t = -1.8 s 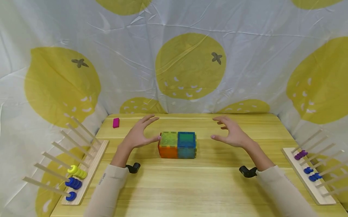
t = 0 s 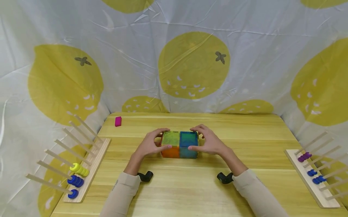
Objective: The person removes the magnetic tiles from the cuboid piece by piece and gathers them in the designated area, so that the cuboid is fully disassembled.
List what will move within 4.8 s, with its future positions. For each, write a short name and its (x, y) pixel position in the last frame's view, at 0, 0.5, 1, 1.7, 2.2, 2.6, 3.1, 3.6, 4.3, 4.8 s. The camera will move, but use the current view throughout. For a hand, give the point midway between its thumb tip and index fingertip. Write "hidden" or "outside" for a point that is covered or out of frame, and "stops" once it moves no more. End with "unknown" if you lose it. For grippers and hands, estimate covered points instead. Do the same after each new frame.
blue square magnetic tile: (189, 139) (189, 139) (189, 139) (189, 139) (198, 132) (210, 126) (214, 124) stops
right hand: (186, 139) (184, 140) (183, 140) (184, 141) (192, 134) (205, 126) (209, 125) (208, 124) (207, 132) (198, 142)

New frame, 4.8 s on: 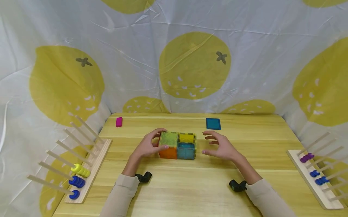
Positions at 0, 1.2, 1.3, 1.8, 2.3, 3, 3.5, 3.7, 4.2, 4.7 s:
yellow square magnetic tile: (196, 146) (196, 147) (196, 147) (196, 146) (202, 144) (217, 135) (228, 131) (231, 129) (232, 127) (232, 125)
right hand: (199, 142) (192, 146) (191, 146) (192, 148) (197, 145) (212, 136) (223, 131) (226, 129) stops

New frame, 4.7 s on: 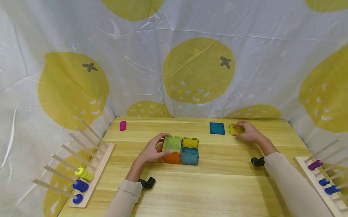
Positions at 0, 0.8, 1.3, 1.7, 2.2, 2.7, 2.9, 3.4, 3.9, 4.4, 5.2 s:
light blue patterned magnetic tile: (190, 159) (190, 159) (190, 159) (190, 159) (190, 159) (190, 159) (190, 159) (190, 158) (190, 158) (191, 158) (224, 142)
right hand: (231, 131) (231, 131) (223, 138) (211, 146) (195, 151) (190, 154) (188, 155) (183, 156) (182, 155) (186, 156) (225, 138)

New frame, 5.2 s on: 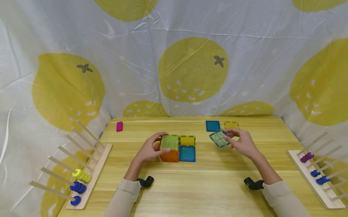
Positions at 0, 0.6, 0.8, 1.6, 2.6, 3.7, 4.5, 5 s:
light blue patterned magnetic tile: (220, 139) (248, 127) (250, 126) stops
right hand: (220, 135) (250, 125) (253, 124) (253, 126) (247, 127) (203, 137) (192, 138) (186, 138)

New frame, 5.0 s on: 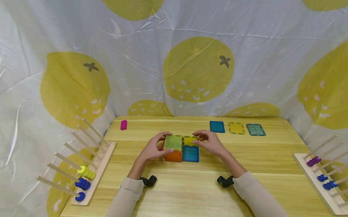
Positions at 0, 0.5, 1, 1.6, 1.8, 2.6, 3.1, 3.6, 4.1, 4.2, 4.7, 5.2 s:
yellow square magnetic tile: (191, 141) (190, 141) (191, 141) (193, 140) (197, 137) (216, 137) (220, 140) stops
right hand: (190, 138) (185, 138) (184, 138) (190, 137) (196, 134) (216, 131) (221, 135) (219, 137) (220, 137) (221, 137) (213, 137) (197, 147)

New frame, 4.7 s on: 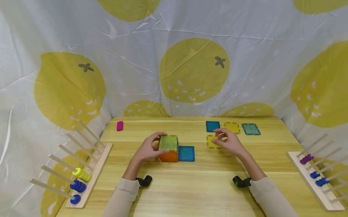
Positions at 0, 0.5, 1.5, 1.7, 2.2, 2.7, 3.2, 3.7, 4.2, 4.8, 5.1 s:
blue square magnetic tile: (186, 154) (186, 154) (186, 154) (186, 154) (186, 154) (187, 154) (194, 151) (212, 146) (226, 144) (234, 144) (236, 143)
right hand: (209, 137) (193, 147) (181, 153) (180, 154) (180, 155) (181, 156) (189, 152) (205, 148) (220, 144) (228, 145) (229, 144)

